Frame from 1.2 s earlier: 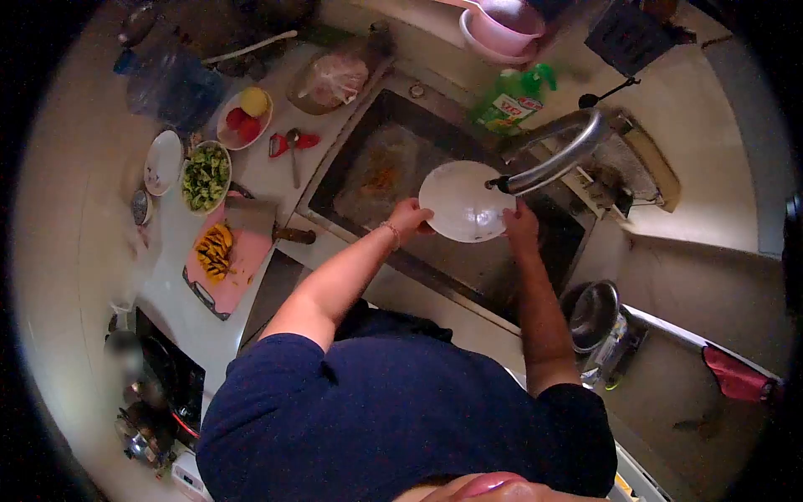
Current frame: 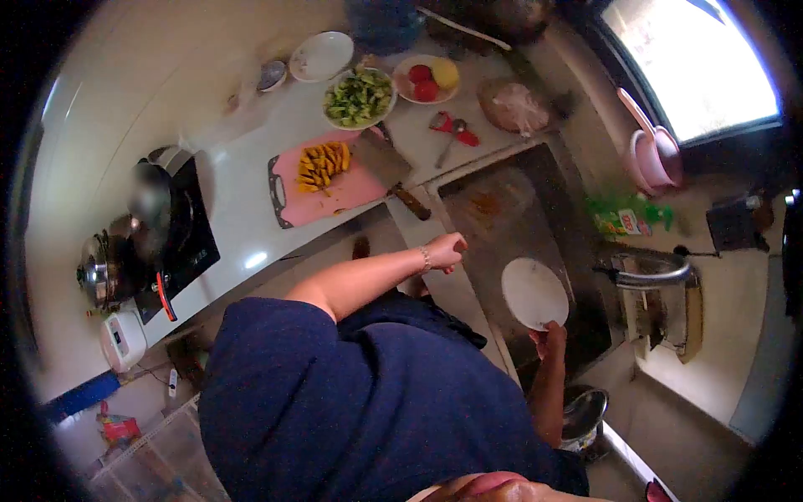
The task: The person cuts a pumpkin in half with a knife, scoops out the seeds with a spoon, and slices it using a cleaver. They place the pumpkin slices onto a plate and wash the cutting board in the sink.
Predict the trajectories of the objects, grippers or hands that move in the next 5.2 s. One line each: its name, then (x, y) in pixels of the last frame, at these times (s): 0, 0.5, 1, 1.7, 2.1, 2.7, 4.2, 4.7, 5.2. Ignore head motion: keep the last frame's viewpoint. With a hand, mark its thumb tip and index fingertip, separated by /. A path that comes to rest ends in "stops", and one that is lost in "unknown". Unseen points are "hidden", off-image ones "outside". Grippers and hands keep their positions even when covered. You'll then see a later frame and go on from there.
white plate: (534, 294) (319, 176) (278, 123) (277, 112) stops
cleaver: (388, 168) (388, 168) (388, 168) (396, 180) (360, 174) (334, 180) (336, 180) (322, 170) (313, 121)
pumpkin slices: (322, 166) (322, 166) (322, 166) (322, 166) (320, 164) (320, 159) (327, 176) (313, 163) (273, 113)
left hand: (460, 254)/(463, 251) (290, 188)/(295, 184) (258, 141)/(259, 137) (270, 142)/(258, 137) (342, 168)/(336, 136) (328, 154)/(322, 131) (325, 176)/(323, 159) (312, 156)/(310, 144) (275, 117)/(274, 106)
right hand: (546, 322)/(542, 316) (354, 190)/(357, 179) (402, 195)/(408, 183) (397, 205)/(402, 205) (356, 194)/(355, 201) (332, 187)/(332, 196) (332, 204)/(332, 209) (317, 185)/(317, 193) (304, 137)/(307, 145)

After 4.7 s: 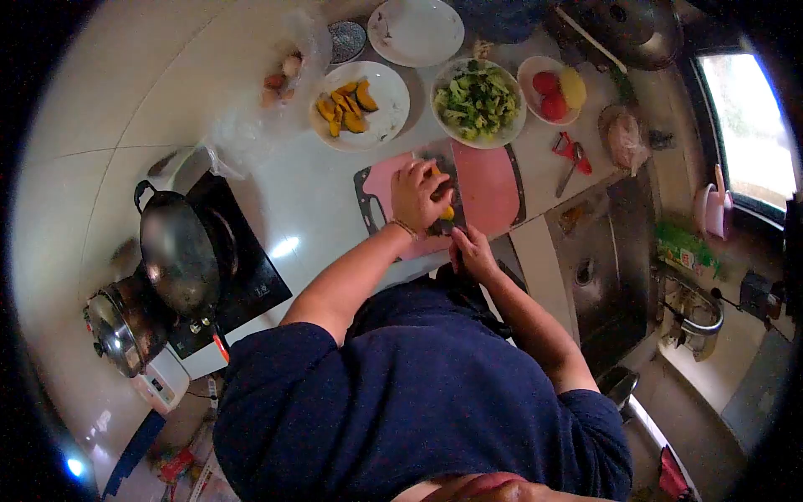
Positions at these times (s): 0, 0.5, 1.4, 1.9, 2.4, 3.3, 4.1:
cleaver: (447, 201) (436, 136) (513, 235) (539, 247) (592, 295) (653, 291) (629, 283)
pink cutting board: (439, 198) (439, 198) (439, 198) (438, 196) (448, 220) (631, 290) (614, 288)
pumpkin slices: (435, 191) (353, 107) stops
left hand: (446, 190)/(444, 176) (363, 117)/(362, 101) (443, 215)/(443, 208) (374, 219)/(356, 212) (402, 262)/(403, 256) (644, 303)/(643, 302) (635, 292)/(629, 294)
right hand: (452, 228)/(449, 234) (440, 167)/(441, 176) (516, 268)/(512, 270) (534, 276)/(528, 280) (581, 320)/(576, 320) (645, 314)/(646, 310) (637, 287)/(628, 289)

